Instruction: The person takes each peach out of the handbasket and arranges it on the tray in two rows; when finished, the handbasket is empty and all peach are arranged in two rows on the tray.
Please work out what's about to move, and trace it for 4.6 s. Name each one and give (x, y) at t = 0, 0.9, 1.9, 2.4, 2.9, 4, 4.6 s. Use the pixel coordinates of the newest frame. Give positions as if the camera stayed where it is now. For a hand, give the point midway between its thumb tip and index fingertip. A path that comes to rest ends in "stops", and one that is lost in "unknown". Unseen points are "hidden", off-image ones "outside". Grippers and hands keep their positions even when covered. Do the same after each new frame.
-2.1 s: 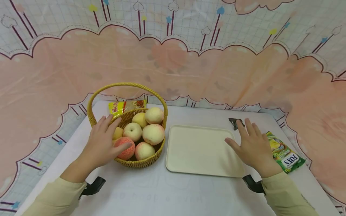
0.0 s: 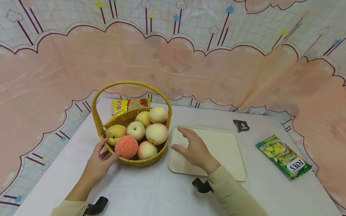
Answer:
cream and pink peach: (157, 134) (156, 133) (157, 135) (167, 135) (168, 135) (172, 141) (184, 130)
right hand: (171, 136) (155, 134) (156, 135) (166, 135) (167, 134) (171, 136) (182, 128)

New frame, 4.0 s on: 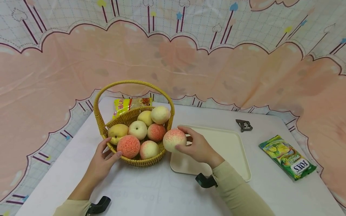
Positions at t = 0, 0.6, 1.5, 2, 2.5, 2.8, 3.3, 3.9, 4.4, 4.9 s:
cream and pink peach: (175, 140) (186, 130) (184, 128) stops
right hand: (173, 136) (184, 128) (182, 125) (181, 124) (180, 124) (181, 125) (181, 125) (182, 125) (179, 129) (155, 142)

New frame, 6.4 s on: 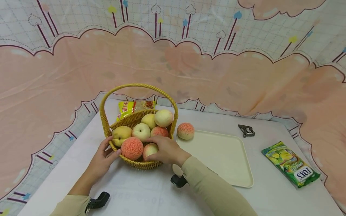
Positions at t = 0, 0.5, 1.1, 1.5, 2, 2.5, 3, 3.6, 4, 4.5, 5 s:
cream and pink peach: (151, 152) (152, 152) (153, 149) (158, 144) (168, 139) (170, 140) (171, 142) (181, 138) (191, 135) (200, 133) (204, 131)
right hand: (141, 149) (143, 151) (146, 145) (153, 140) (164, 136) (166, 136) (167, 138) (176, 136) (187, 133) (197, 132) (202, 130)

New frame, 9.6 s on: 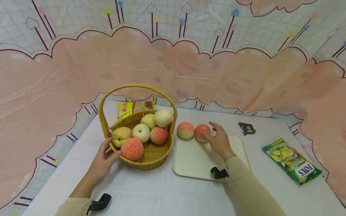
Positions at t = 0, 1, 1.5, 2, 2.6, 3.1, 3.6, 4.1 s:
speckled red peach: (132, 149) (132, 149) (132, 149) (132, 149) (132, 149) (132, 149) (135, 148) (145, 145)
right hand: (202, 128) (163, 141) (143, 142) (133, 145) (129, 147) (128, 147) (132, 145) (142, 143)

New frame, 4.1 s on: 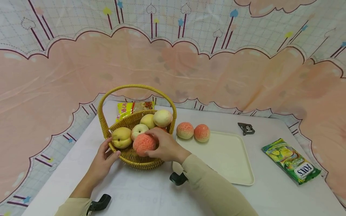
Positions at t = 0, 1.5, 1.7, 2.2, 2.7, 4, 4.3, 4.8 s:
speckled red peach: (144, 145) (175, 139) (174, 140) (172, 141) (171, 141) (206, 137) (216, 137) (225, 136)
right hand: (141, 143) (171, 139) (170, 138) (168, 139) (169, 139) (203, 136) (213, 135) (222, 133)

